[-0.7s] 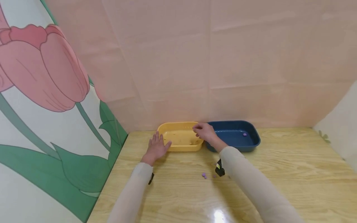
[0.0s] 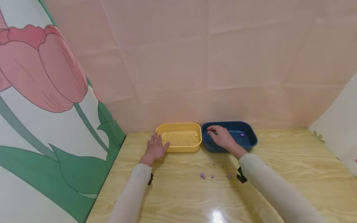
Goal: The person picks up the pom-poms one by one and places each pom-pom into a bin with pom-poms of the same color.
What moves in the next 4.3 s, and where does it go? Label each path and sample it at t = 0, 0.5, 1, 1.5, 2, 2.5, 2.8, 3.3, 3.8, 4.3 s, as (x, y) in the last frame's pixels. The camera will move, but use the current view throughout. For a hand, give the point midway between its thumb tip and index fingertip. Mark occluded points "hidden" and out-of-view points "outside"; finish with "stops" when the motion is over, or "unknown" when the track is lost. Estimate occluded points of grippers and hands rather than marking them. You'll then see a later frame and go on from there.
right hand: (215, 131) (229, 132) (244, 131) (247, 132) (248, 133) unknown

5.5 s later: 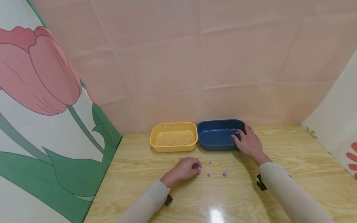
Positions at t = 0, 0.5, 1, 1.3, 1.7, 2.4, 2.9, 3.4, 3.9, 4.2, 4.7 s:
large purple pom-pom: (199, 169) (202, 163) (208, 150) (210, 143) (210, 137) (211, 142) stops
left hand: (207, 170) (210, 164) (216, 151) (219, 144) (219, 137) (218, 132) (220, 136) (215, 149) (211, 159) (209, 166) (208, 171)

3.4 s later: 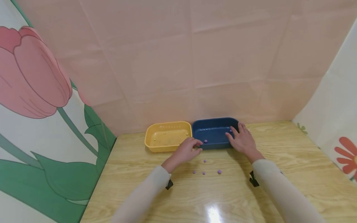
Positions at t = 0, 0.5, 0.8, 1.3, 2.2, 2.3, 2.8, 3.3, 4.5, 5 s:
small purple pom-pom: (194, 172) (194, 172) (194, 172) (194, 172) (196, 173) (196, 171) (200, 156) (203, 144) (201, 130) (216, 141)
left hand: (209, 148) (206, 158) (204, 165) (203, 169) (203, 173) (203, 172) (208, 157) (212, 144) (208, 133) (208, 132)

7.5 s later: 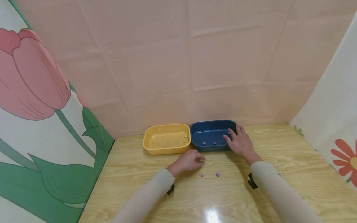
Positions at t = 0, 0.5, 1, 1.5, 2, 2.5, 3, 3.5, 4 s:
small purple pom-pom: (204, 164) (204, 164) (204, 164) (205, 162) (205, 154) (203, 146) (202, 138) (199, 135) (201, 142)
left hand: (211, 163) (211, 164) (211, 165) (212, 162) (212, 154) (211, 146) (209, 139) (206, 135) (206, 133)

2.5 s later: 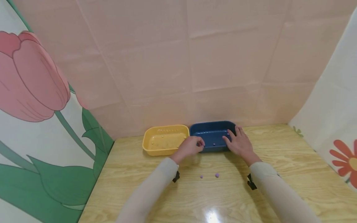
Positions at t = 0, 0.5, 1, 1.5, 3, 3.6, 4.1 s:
small purple pom-pom: (202, 147) (201, 139) (198, 136) (200, 143) stops
left hand: (210, 147) (208, 140) (205, 136) (205, 134) (208, 169) (210, 175) (209, 178)

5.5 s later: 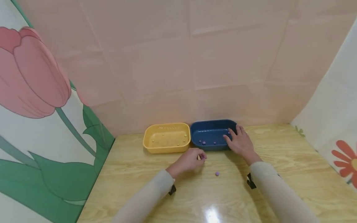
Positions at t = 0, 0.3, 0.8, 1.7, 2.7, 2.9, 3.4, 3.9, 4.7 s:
small purple pom-pom: (205, 159) (206, 156) (206, 153) (205, 137) (203, 132) (204, 141) hidden hidden hidden
left hand: (212, 161) (214, 157) (214, 153) (213, 137) (210, 133) (210, 132) (214, 136) (214, 138) (217, 141)

